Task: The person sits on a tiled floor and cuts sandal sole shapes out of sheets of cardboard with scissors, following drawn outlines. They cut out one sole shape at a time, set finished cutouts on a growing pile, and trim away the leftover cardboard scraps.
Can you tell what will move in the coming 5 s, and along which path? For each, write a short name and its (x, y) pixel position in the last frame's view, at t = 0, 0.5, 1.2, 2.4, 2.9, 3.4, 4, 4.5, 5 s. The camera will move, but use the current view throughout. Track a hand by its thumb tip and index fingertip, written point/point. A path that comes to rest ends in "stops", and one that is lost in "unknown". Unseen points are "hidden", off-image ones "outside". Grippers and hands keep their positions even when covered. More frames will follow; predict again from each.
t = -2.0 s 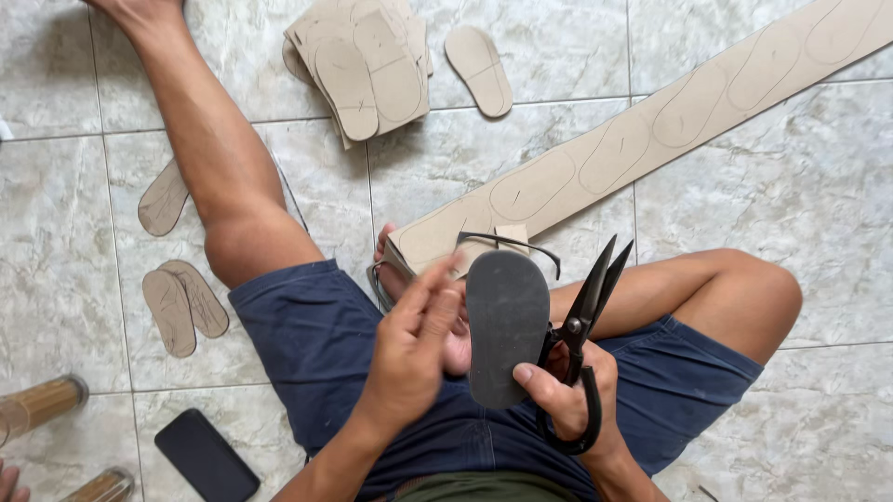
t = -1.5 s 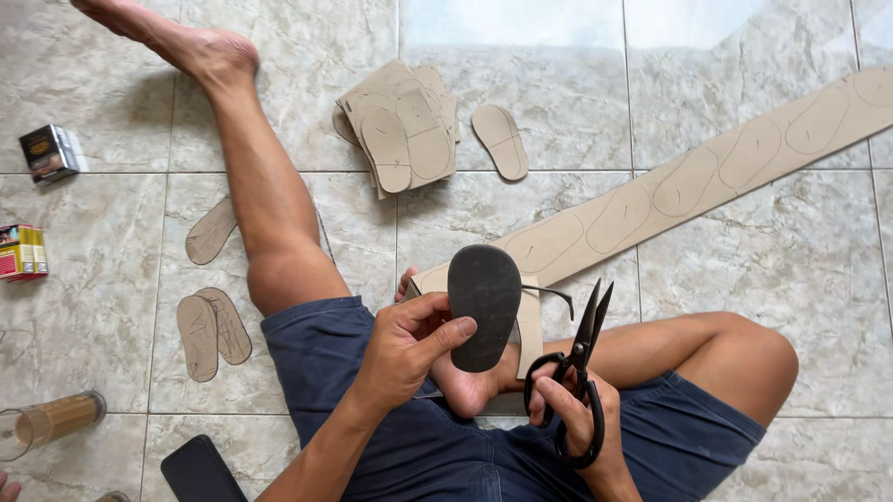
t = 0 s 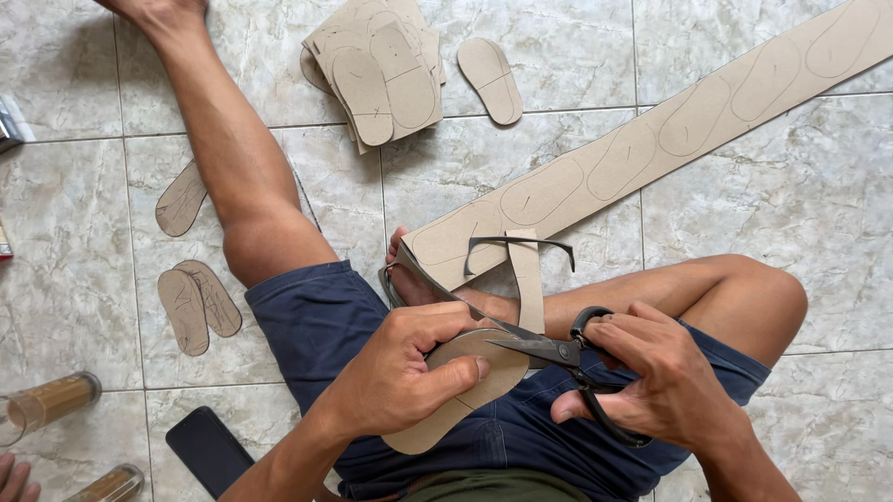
black scissors: (569, 354) (572, 365) (567, 311) (628, 136) (496, 104) (510, 101) (453, 126) (531, 259) (566, 208)
cardboard sole cutout with dark backing: (458, 388) (453, 390) (465, 265) (521, 96) (430, 61) (406, 62) stops
tan cardboard sole cutout: (363, 95) (363, 95) (363, 95) (361, 82) (282, 102) (289, 116) stops
tan cardboard sole cutout: (490, 81) (490, 81) (490, 81) (490, 81) (490, 81) (487, 78) (355, 75) stops
short tan cardboard offcut: (526, 279) (526, 279) (526, 279) (526, 279) (526, 279) (526, 279) (526, 279) (522, 290) (576, 180)
thin dark curved offcut: (519, 241) (519, 241) (519, 241) (519, 241) (519, 241) (519, 241) (519, 241) (579, 230) (612, 248)
long curved cardboard offcut: (426, 276) (426, 276) (426, 276) (426, 276) (426, 276) (426, 276) (426, 276) (398, 270) (451, 322)
left hand: (481, 367)/(495, 349) (482, 366)/(488, 362) (472, 301)/(487, 301) (408, 117)/(372, 79) (358, 123)/(307, 84) (403, 122)/(354, 38) (360, 124)/(323, 94) (505, 272)/(496, 232) (432, 339)/(444, 313)
right hand: (558, 422)/(587, 345) (566, 437)/(590, 364) (530, 342)/(527, 330) (567, 156)/(557, 153) (466, 108)/(469, 119) (494, 102)/(517, 88) (421, 132)/(441, 136) (525, 278)/(547, 267) (571, 222)/(585, 201)

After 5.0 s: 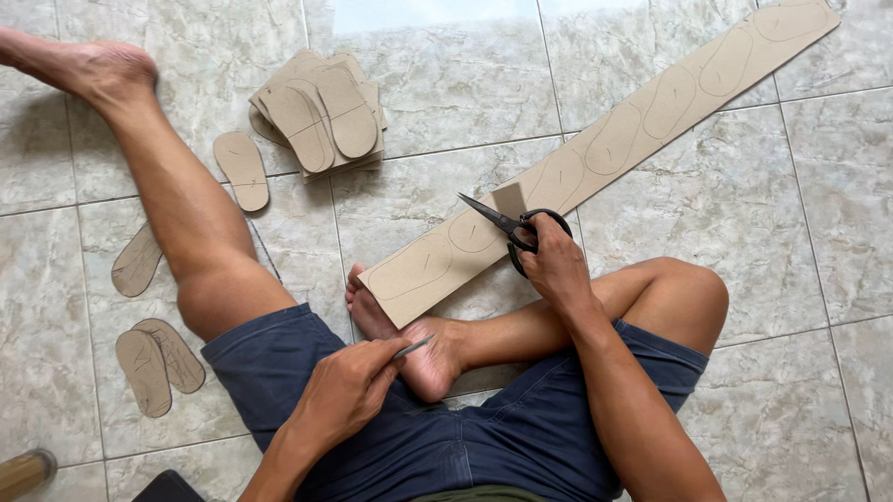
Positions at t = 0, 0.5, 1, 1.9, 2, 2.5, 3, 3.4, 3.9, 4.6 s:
black scissors: (512, 229) (513, 253) (642, 406) (667, 435) (615, 398) (498, 371) (454, 368) (453, 371) (449, 372) (477, 357)
long cardboard strip with sole outlines: (607, 151) (607, 151) (607, 151) (607, 151) (553, 177) (566, 172) (541, 203) (528, 223) (541, 215) (565, 182)
short tan cardboard offcut: (509, 202) (487, 233) (687, 370) hidden hidden hidden hidden hidden hidden hidden
thin dark curved offcut: (560, 261) (596, 276) (644, 297) hidden hidden hidden hidden hidden hidden hidden
long curved cardboard offcut: (412, 347) (302, 438) (614, 314) (711, 441) stops
left hand: (398, 367)/(408, 341) (227, 322)/(255, 312) (612, 348)/(627, 300) (431, 258)/(416, 205) (405, 256)/(385, 215) (369, 296)/(374, 264) (345, 340)/(348, 300) (348, 357)/(356, 322) (344, 371)/(355, 346) (345, 289)/(353, 277)
right hand: (519, 241)/(528, 220) (493, 272)/(502, 250) (594, 411)/(630, 402) (625, 448)/(640, 430) (590, 410)/(585, 402) (510, 379)/(483, 408) (448, 391)/(449, 401) (442, 382)/(447, 396) (439, 382)/(448, 410) (479, 374)/(461, 385)

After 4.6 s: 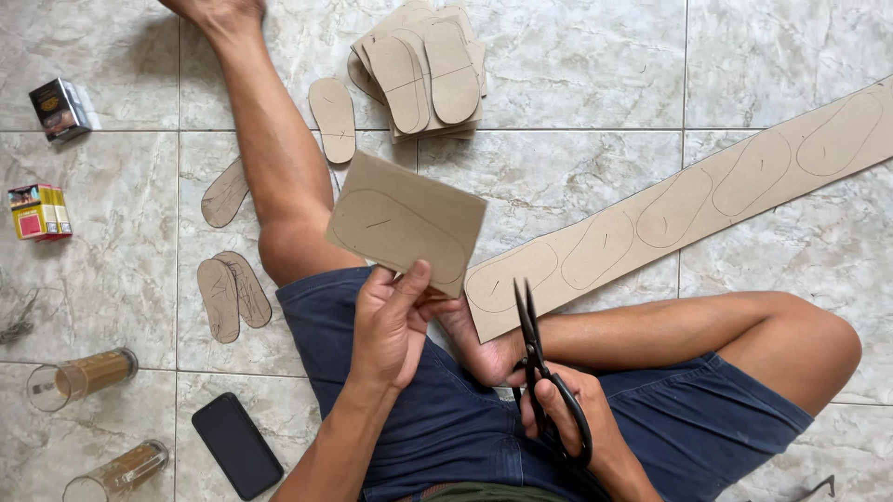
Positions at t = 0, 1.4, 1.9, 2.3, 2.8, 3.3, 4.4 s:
black scissors: (534, 358) (548, 368) (549, 382) (559, 391) (561, 391) (574, 402) (559, 397)
rectangular cardboard piece with sole outline: (406, 223) (478, 236) (482, 261) (496, 301) (489, 325) (510, 357) (498, 399)
left hand: (417, 264)/(426, 253) (494, 313)/(503, 315) (485, 310)/(496, 320) (494, 339)/(501, 365) (493, 327)/(499, 354) (495, 330)/(506, 338) (504, 352)/(514, 359)
right hand: (536, 377)/(511, 382) (535, 406)/(518, 357) (522, 412)/(538, 401) (528, 398)/(529, 376) (553, 430)/(545, 420) (536, 414)/(538, 389) (539, 427)/(543, 417)

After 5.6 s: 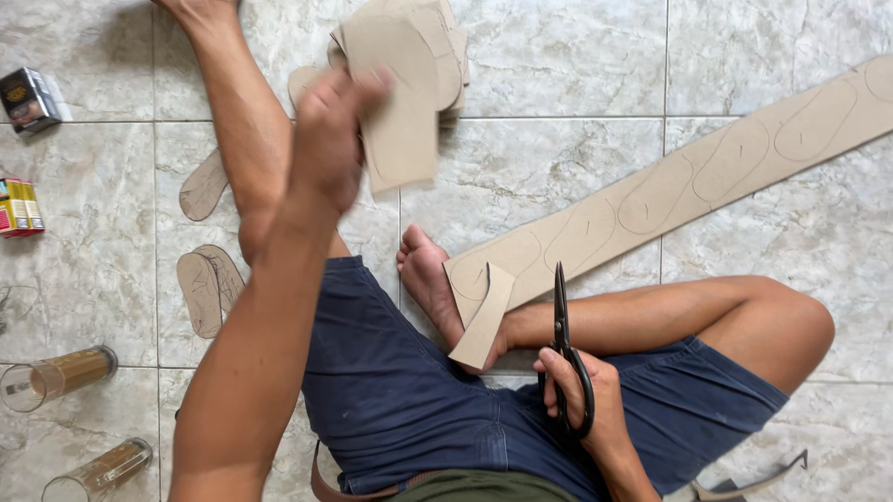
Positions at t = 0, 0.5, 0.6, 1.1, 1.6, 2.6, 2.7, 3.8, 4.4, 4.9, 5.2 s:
black scissors: (561, 339) (555, 346) (558, 362) (519, 358) (523, 356) (532, 335) (538, 343) (542, 379) (543, 381) (547, 393) (559, 401)
long cardboard strip with sole outlines: (677, 185) (711, 170) (712, 165) (648, 203) (637, 215) (705, 209) stops
rectangular cardboard piece with sole outline: (393, 105) (398, 80) stops
angular cardboard piece with sole outline: hidden hidden hidden hidden hidden (454, 338) (420, 232) (479, 291) (485, 313) (492, 325) (502, 356)
flared cardboard offcut with gray backing: (484, 318) (484, 318) (473, 321) (466, 346) stops
left hand: (384, 44)/(393, 34) (507, 254)/(493, 223) (495, 237)/(493, 234) (465, 278)/(474, 265) (461, 299)/(475, 286) (450, 299)/(454, 295) (423, 252)/(425, 235) (476, 296)/(481, 296) (480, 296)/(483, 298) (481, 294)/(487, 311) (493, 314)/(509, 315)
right hand: (545, 349)/(537, 370) (560, 352)/(533, 378) (575, 369)/(530, 402) (512, 372)/(498, 399) (515, 362)/(500, 397) (538, 349)/(518, 383) (542, 357)/(512, 376) (532, 432)/(523, 398) (526, 403)/(528, 396) (531, 411)/(540, 408) (519, 411)/(535, 397)

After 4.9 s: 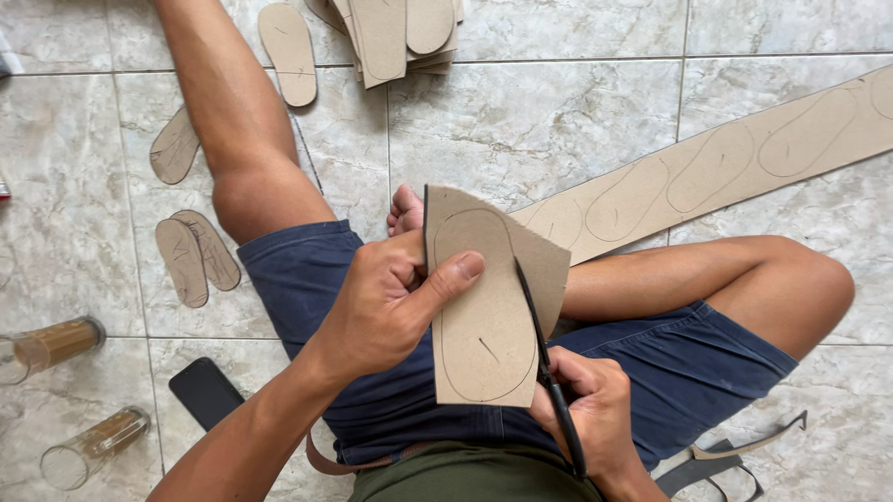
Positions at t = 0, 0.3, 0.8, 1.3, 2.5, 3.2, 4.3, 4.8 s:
black scissors: (544, 363) (555, 372) (546, 332) (570, 298) (527, 331) (521, 343) (519, 336) (537, 320)
long cardboard strip with sole outlines: (714, 169) (714, 169) (714, 169) (714, 169) (651, 183) (642, 205) (684, 204) (712, 180)
angular cardboard piece with sole outline: (486, 297) (496, 330) (498, 319) (426, 32) (440, 9) stops
pointed cardboard piece with sole outline: hidden hidden hidden hidden hidden hidden (451, 354) (451, 198)
narrow cardboard offcut with gray backing: hidden (558, 287) (535, 268) (515, 251) (400, 336) (368, 362) (349, 372) (380, 353)
left hand: (473, 266)/(481, 283) (485, 288)/(504, 287) (494, 291)/(511, 281) outside (472, 260)/(490, 247) (458, 290)/(481, 275) (460, 322)/(475, 320) (434, 221)/(428, 193)
right hand: (527, 381)/(536, 378) (515, 382)/(531, 367) (535, 354)/(528, 368) (551, 308)/(539, 325) (526, 355)/(505, 345) (511, 360)/(517, 386) (523, 352)/(520, 386) (535, 359)/(509, 312)

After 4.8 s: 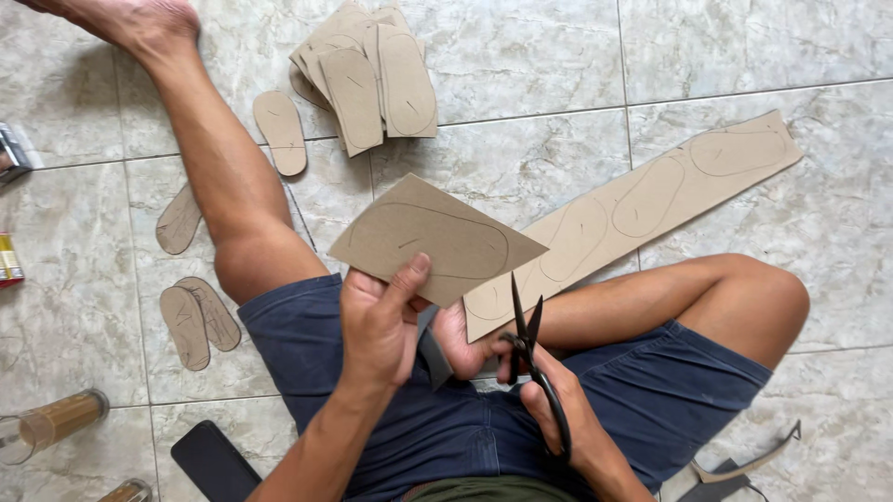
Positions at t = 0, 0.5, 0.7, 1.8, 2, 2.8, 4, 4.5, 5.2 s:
black scissors: (526, 349) (537, 349) (524, 361) (528, 373) (530, 376) (542, 388) (542, 377) (544, 379) (579, 332)
pointed cardboard piece with sole outline: (433, 241) (418, 261) (441, 248) (457, 272) (458, 272) (471, 309) (478, 356) (469, 361) (358, 73)
narrow cardboard offcut with gray backing: (375, 390) (414, 353) stops
pointed gray-backed sliver: hidden hidden hidden hidden hidden hidden (550, 327) (528, 296) (500, 256)
left hand: (419, 263)/(412, 239) (418, 265)/(409, 236) (429, 261)/(430, 235) (446, 283)/(453, 259) (447, 284)/(452, 259) (460, 315)/(465, 279) (470, 348)/(485, 332) (465, 353)/(477, 343) (349, 31)/(352, 2)
right hand: (527, 386)/(500, 345) (533, 376)/(513, 379) (527, 403)/(498, 355) (517, 412)/(507, 382) (508, 419)/(514, 388) (509, 394)/(516, 395) (517, 393)/(511, 374) (522, 406)/(528, 410) (562, 344)/(550, 360)

